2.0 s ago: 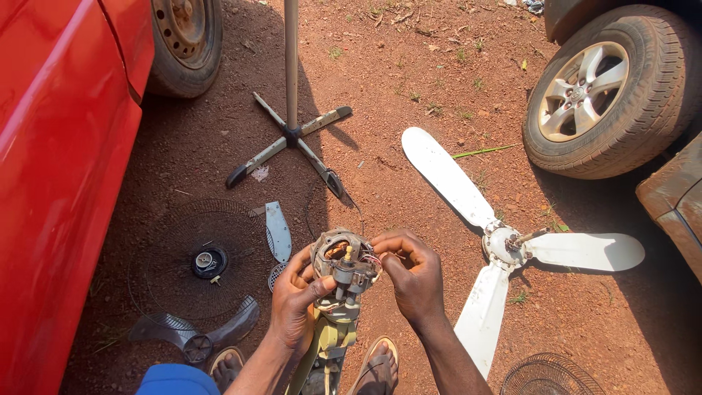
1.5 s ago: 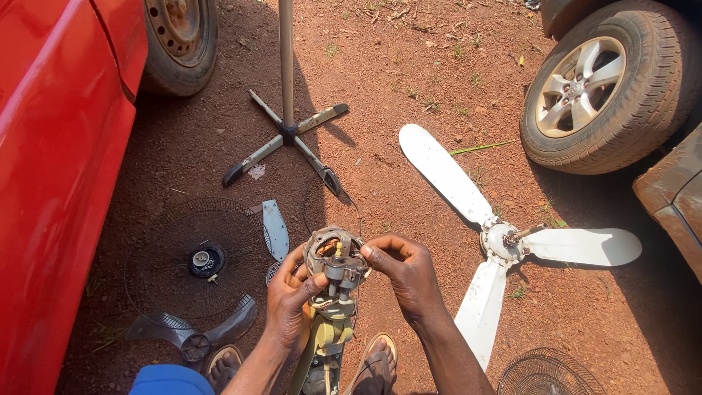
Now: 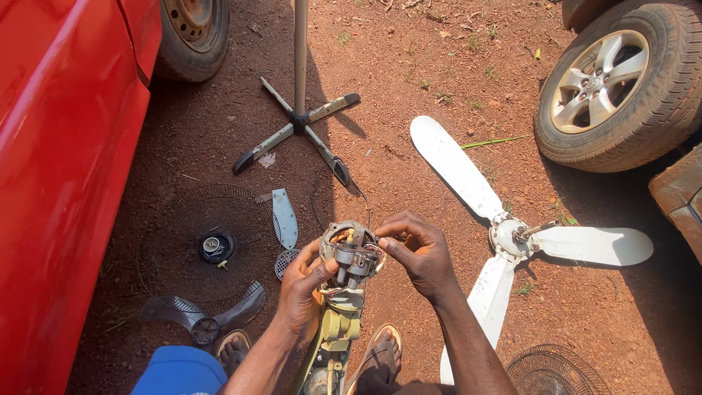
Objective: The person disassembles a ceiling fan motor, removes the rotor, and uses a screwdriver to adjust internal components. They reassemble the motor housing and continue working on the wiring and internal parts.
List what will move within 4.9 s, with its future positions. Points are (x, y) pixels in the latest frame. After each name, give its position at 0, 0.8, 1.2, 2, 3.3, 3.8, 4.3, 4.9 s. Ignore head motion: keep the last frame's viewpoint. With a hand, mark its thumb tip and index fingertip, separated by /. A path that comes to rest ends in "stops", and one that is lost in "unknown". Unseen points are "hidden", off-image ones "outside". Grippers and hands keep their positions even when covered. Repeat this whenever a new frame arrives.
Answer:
fan motor assembly with olive-green neck: (347, 279) (344, 278) (345, 279) (344, 281) (327, 252) (344, 287) (327, 261) (326, 256)
yellow and black screwdriver: hidden hidden hidden hidden (357, 219) (540, 301) (467, 249) (453, 238)
left hand: (335, 264)/(332, 239) (331, 261)/(331, 238) (334, 264)/(331, 240) (333, 264)/(330, 241) (313, 245)/(310, 223) (335, 275)/(329, 240) (315, 246)/(311, 220) (313, 243)/(311, 221)
right hand: (380, 244)/(376, 237) (376, 242)/(375, 235) (375, 244)/(376, 240) (376, 244)/(377, 238) (356, 237)/(355, 237) (523, 302)/(542, 279) (447, 253)/(471, 227) (437, 247)/(455, 220)

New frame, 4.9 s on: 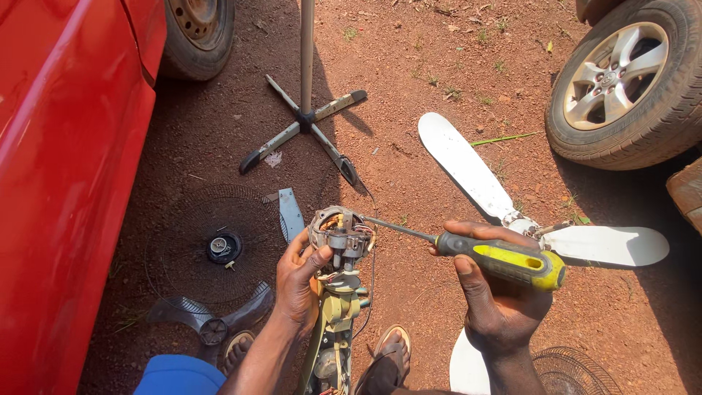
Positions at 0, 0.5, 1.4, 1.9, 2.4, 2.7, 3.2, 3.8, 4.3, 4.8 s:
fan motor assembly with olive-green neck: (341, 263) (346, 268) (330, 276) (329, 272) (332, 275) stops
yellow and black screwdriver: (477, 251) (465, 264) (423, 257) (426, 247) (430, 238) (414, 244) (410, 248) (415, 241) (410, 231) (407, 239)
left hand: (328, 251)/(325, 226) (337, 256)/(326, 227) (316, 264)/(300, 226) (306, 241)/(321, 221) (309, 245)/(315, 229) (308, 245)/(314, 230) stops
right hand: (461, 260)/(479, 232) (438, 264)/(470, 247) (385, 253)/(414, 219) (391, 246)/(407, 221) (387, 247)/(415, 224) (383, 255)/(402, 233) (374, 254)/(391, 235) (374, 247)/(393, 223) (385, 250)/(394, 218) (377, 255)/(380, 224)

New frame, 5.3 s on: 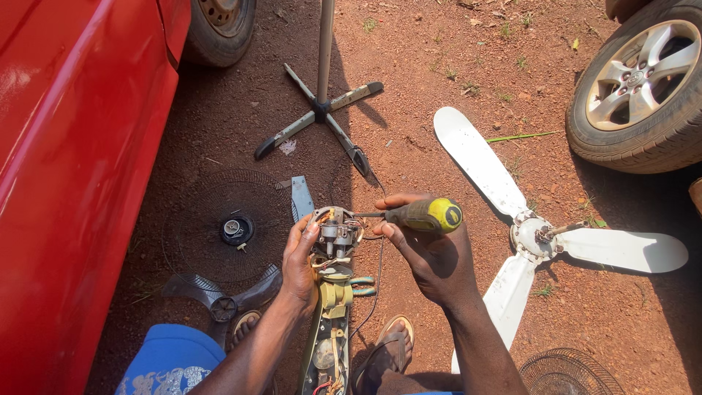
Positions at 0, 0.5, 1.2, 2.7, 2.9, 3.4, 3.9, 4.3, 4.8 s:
yellow and black screwdriver: (410, 215) (410, 222) (415, 208) (418, 218) (410, 208) (402, 210) (415, 212) (403, 204) (401, 203)
right hand: (379, 229)/(388, 208) (377, 227)/(398, 210) (388, 227)/(395, 195) (379, 221)/(395, 200) (384, 224)/(386, 199) (374, 226)/(387, 208) (385, 217)/(395, 199) (377, 221)/(391, 200) (378, 218)/(390, 203)

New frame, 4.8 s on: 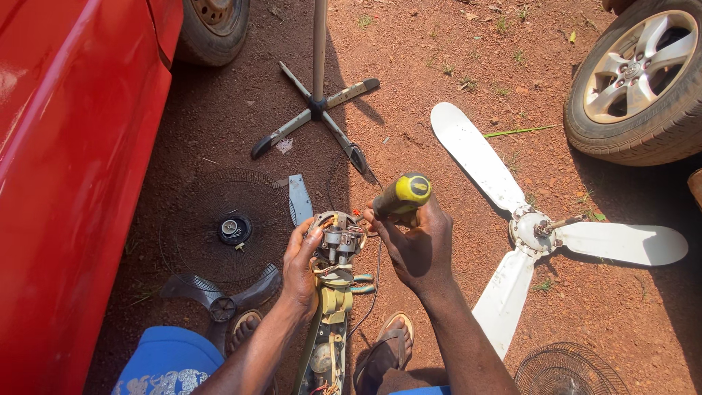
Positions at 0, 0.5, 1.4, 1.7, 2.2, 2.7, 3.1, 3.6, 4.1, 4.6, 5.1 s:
yellow and black screwdriver: (394, 199) (415, 200) (400, 206) (409, 198) stops
right hand: (372, 214)/(383, 199) (378, 215)/(394, 181) (372, 217)/(394, 201) (386, 215)/(391, 191) (380, 211)/(390, 194) (385, 208)/(392, 191) (379, 213)/(393, 192) (374, 216)/(396, 195) (370, 220)/(390, 201) (381, 213)/(391, 193) (381, 216)/(390, 187)

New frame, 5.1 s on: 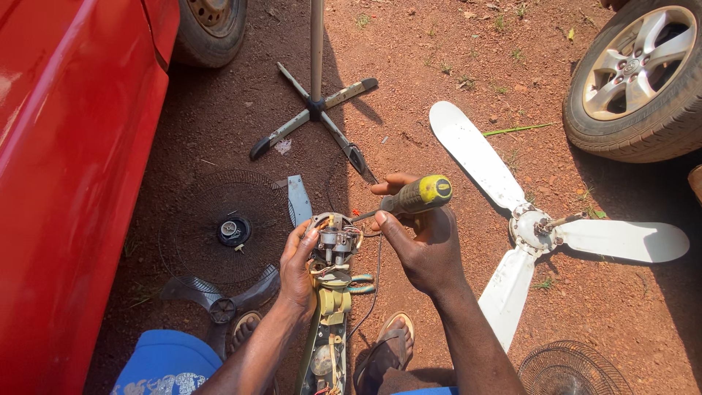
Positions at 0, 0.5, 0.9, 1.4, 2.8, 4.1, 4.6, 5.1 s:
fan motor assembly with olive-green neck: (332, 261) (331, 260) (330, 260) (330, 260) (331, 261) (214, 231) (235, 265) (239, 263)
yellow and black screwdriver: (406, 200) (395, 217) (391, 200) (400, 204) (399, 220) (271, 204) (236, 199) (238, 211)
left hand: (312, 233)/(319, 220) (310, 231)/(317, 219) (310, 232)/(316, 218) (310, 231)/(315, 219) (307, 229)/(313, 218) (179, 218)/(194, 207) (204, 258)/(219, 252) (215, 256)/(220, 255)
right hand: (377, 216)/(387, 186) (364, 220)/(372, 199) (370, 216)/(374, 195) (370, 214)/(381, 201) (356, 218)/(376, 217) (266, 170)/(257, 188) (239, 208)/(238, 194) (233, 212)/(233, 204)

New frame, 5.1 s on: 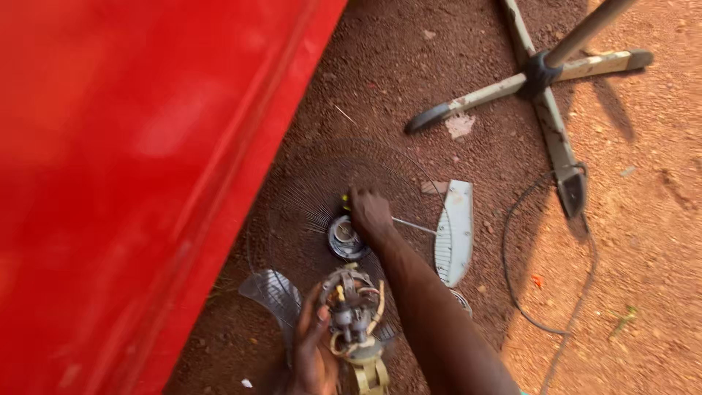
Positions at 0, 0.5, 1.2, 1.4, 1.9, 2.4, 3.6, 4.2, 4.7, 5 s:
fan motor assembly with olive-green neck: (355, 327) (355, 344) (365, 304) (367, 301) outside hidden hidden hidden hidden hidden
yellow and black screwdriver: (362, 208) (368, 209) (366, 206) (397, 188) outside hidden hidden hidden hidden hidden
left hand: (326, 309)/(326, 287) (323, 320)/(333, 299) (337, 274)/(348, 263) (341, 262)/(352, 251) outside unknown
right hand: (354, 208)/(357, 194) (357, 213)/(361, 207) (365, 211)/(363, 197) (385, 193)/(389, 178) outside unknown

